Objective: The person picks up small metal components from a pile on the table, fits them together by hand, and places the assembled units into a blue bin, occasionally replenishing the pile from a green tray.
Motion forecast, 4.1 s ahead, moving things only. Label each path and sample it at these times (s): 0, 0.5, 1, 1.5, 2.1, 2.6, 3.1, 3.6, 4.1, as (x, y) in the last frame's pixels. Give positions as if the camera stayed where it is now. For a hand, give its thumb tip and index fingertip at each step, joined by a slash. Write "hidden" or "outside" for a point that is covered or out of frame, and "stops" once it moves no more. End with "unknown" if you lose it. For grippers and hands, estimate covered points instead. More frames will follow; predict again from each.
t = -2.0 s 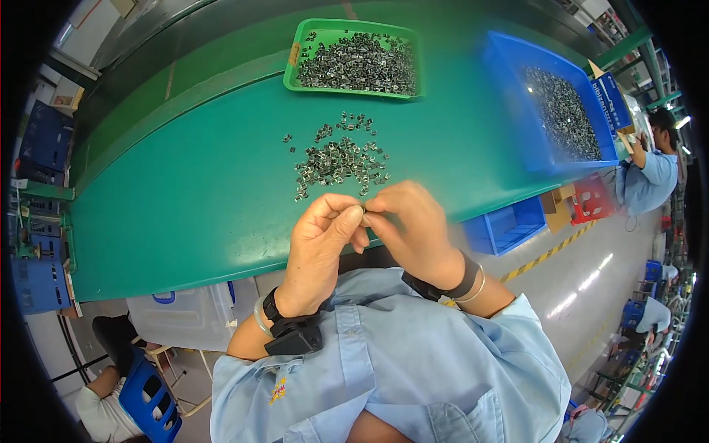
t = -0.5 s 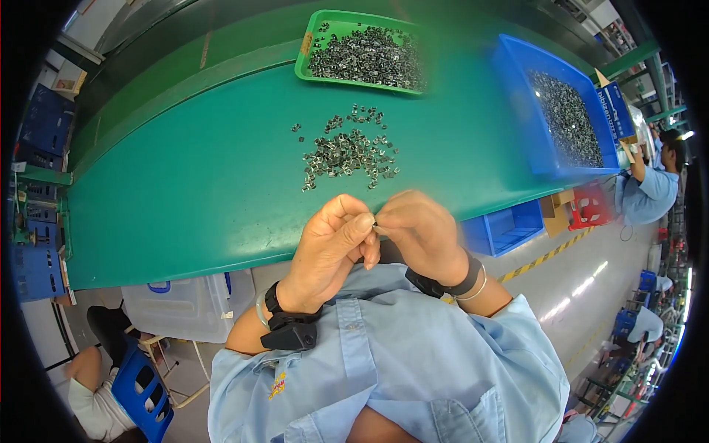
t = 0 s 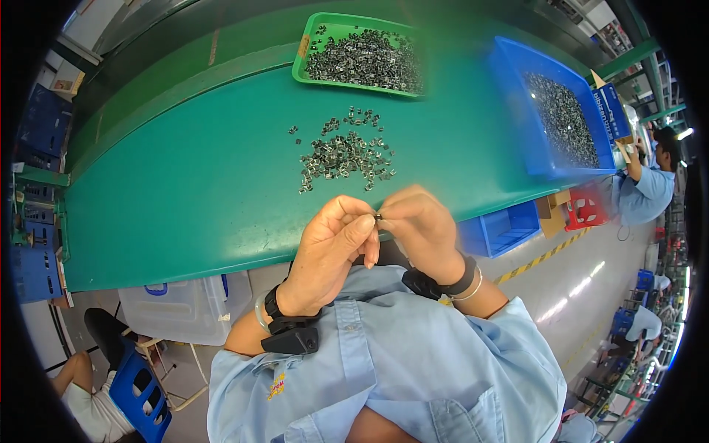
small metal component: hidden hidden hidden hidden (394, 153) (373, 196) (370, 200) (366, 202) (363, 203)
left hand: (364, 215)/(369, 218) (364, 214)/(368, 216) (360, 210)/(364, 211) (336, 199)/(351, 198) (340, 203)/(355, 201) (361, 200)/(374, 200) (355, 199)/(374, 206) (350, 197)/(365, 206) (352, 201)/(360, 205)
right hand: (381, 222)/(387, 216) (380, 220)/(387, 214) (375, 216)/(381, 209) (416, 54)/(417, 51) (404, 159)/(401, 148) (382, 205)/(383, 193) (377, 208)/(380, 194) (376, 208)/(374, 196) (370, 211)/(371, 199)

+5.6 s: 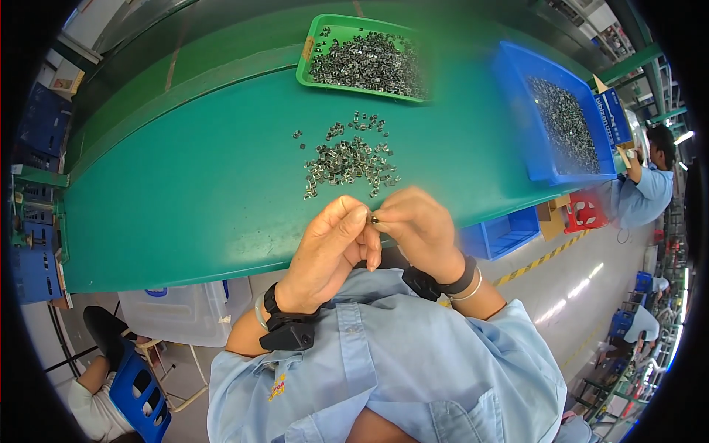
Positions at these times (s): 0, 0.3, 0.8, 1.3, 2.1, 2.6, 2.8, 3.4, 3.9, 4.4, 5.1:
small metal component: hidden hidden hidden (383, 129) (373, 205) (378, 209) (378, 213) (383, 227) (385, 225) (382, 228) (382, 219)
left hand: (362, 210)/(366, 223) (363, 208)/(369, 221) (354, 192)/(369, 196) (351, 203)/(366, 200) (361, 205)/(376, 203) (368, 210)/(380, 209) (367, 212)/(377, 214) (370, 217)/(373, 230) (369, 216)/(376, 229) (368, 216)/(372, 226) (369, 212)/(375, 220)
right hand: (378, 226)/(380, 217) (380, 223)/(385, 215) (401, 166)/(403, 160) (395, 130)/(399, 123) (379, 212)/(380, 199) (387, 215)/(389, 202) (386, 218)/(386, 208) (388, 234)/(390, 221) (390, 231)/(394, 221) (385, 232)/(389, 223) (385, 224)/(390, 216)

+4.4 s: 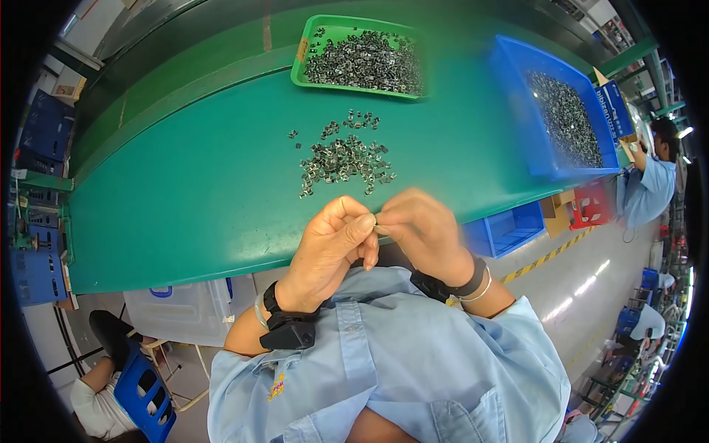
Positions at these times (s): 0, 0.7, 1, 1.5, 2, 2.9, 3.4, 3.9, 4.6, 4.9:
small metal component: hidden hidden hidden hidden hidden hidden hidden hidden (408, 151) (394, 166)
left hand: (361, 213)/(366, 224) (363, 209)/(369, 217) (357, 202)/(364, 214) (350, 196)/(362, 194) (348, 204)/(360, 199) (350, 194)/(360, 181) (342, 179)/(339, 148) (337, 177)/(337, 146) (358, 192)/(370, 185) (366, 186)/(375, 181)
right hand: (380, 229)/(383, 220) (380, 221)/(384, 213) (378, 219)/(382, 211) (400, 97)/(401, 92) (404, 179)/(403, 168) (404, 166)/(401, 153) (419, 160)/(413, 139) (431, 146)/(427, 132) (413, 165)/(410, 141) (386, 188)/(355, 150)

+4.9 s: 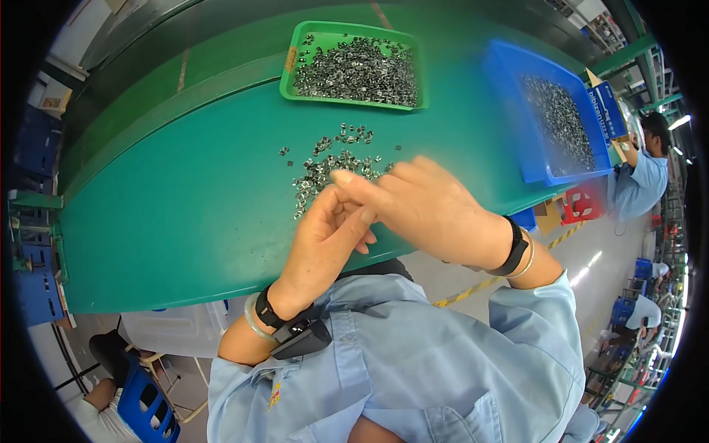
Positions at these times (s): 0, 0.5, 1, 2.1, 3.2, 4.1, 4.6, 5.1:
small metal component: (388, 184) (360, 218) (362, 219) (370, 224) (370, 228) hidden hidden hidden
small metal component: hidden hidden hidden hidden hidden (396, 147) (385, 183) (367, 234)
left hand: (361, 208)/(370, 201) (345, 216)/(360, 216) (352, 222)/(363, 222) (354, 220)/(362, 227) (356, 228)/(364, 232) (337, 225)/(349, 222) (357, 222)/(368, 221) unknown
right hand: (381, 208)/(350, 173) (369, 226)/(366, 213) (372, 224)/(374, 214) (375, 231)/(379, 220) (374, 234)/(380, 227) (406, 149)/(404, 139) (379, 226)/(349, 191) (376, 241)/(369, 226)

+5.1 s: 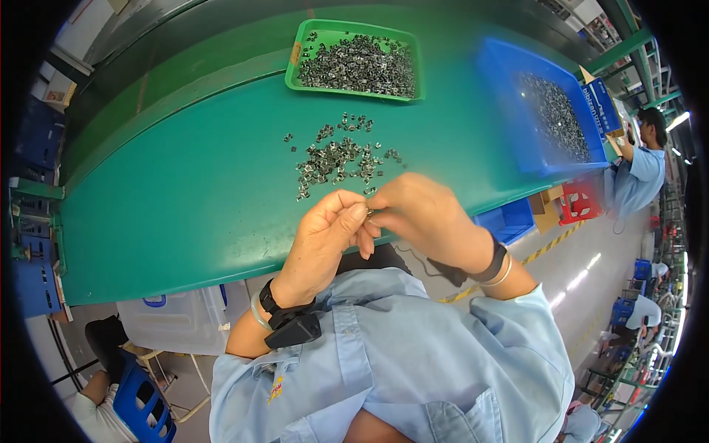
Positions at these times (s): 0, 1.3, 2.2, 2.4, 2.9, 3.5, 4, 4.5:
small metal component: (369, 212) (387, 215) (380, 214) (370, 198) hidden hidden hidden hidden
right hand: (377, 220)/(370, 203) (392, 220)/(398, 209) (382, 219)/(389, 209) (376, 204)/(383, 193) (414, 133)/(416, 124) (381, 213)/(382, 200) (369, 210)/(371, 195) (373, 206)/(376, 193)

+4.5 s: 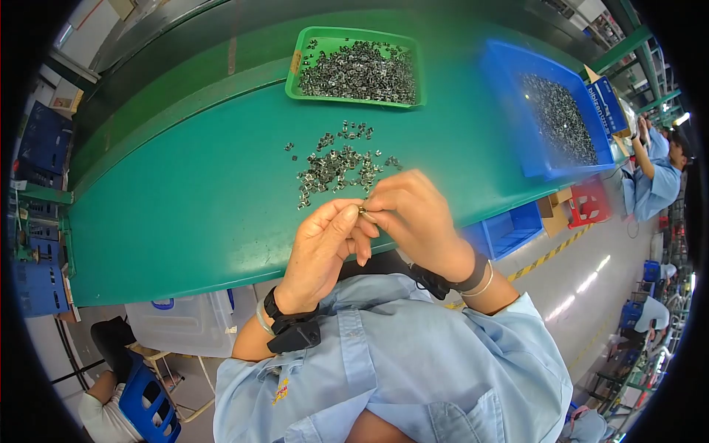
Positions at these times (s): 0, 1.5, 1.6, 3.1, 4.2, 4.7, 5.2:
small metal component: (362, 209) (369, 228) (368, 228) hidden hidden hidden hidden
left hand: (348, 209)/(367, 208) (352, 217)/(363, 224) (352, 217)/(363, 224) (337, 215)/(350, 208) (356, 215)/(371, 220) (360, 214)/(373, 217) (366, 219)/(373, 230)
right hand: (373, 215)/(375, 202) (374, 232)/(379, 224) (374, 232)/(378, 224) (396, 87)/(399, 79) (378, 225)/(379, 215) (381, 222)/(383, 212) (385, 234)/(389, 221)

